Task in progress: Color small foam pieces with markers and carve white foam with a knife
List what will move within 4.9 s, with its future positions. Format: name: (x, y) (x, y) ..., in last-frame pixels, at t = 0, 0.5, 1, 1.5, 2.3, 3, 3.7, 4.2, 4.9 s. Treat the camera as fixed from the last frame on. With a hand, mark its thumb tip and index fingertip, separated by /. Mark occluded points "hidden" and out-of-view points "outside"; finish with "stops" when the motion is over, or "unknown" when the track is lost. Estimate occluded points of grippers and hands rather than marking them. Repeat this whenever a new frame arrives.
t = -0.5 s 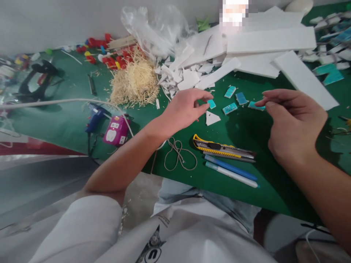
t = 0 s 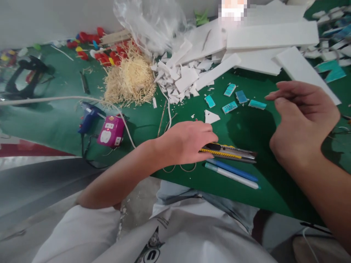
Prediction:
yellow utility knife: (226, 151) (228, 148) (204, 80) (188, 86) (212, 118) (197, 91) (216, 132) (217, 131) (220, 132)
long white foam strip: (305, 73) (305, 73) (302, 71) (298, 71) (275, 85) (240, 136) (236, 142) stops
small teal foam piece: (210, 101) (210, 101) (210, 101) (210, 101) (205, 114) (203, 111) (201, 106) stops
left hand: (211, 153)/(210, 145) (211, 143)/(216, 142) (199, 108)/(203, 91) (195, 108)/(198, 85) (216, 131)/(208, 132) (205, 102)/(196, 108) (203, 148)/(216, 129) (204, 147)/(217, 131) (203, 146)/(217, 132)
right hand: (273, 102)/(275, 87) (304, 85)/(321, 57) (269, 98)/(317, 61) (275, 105)/(302, 60) (267, 108)/(277, 81) (245, 146)/(235, 128) (233, 135)/(227, 123) (234, 131)/(226, 124) (228, 135)/(223, 120)

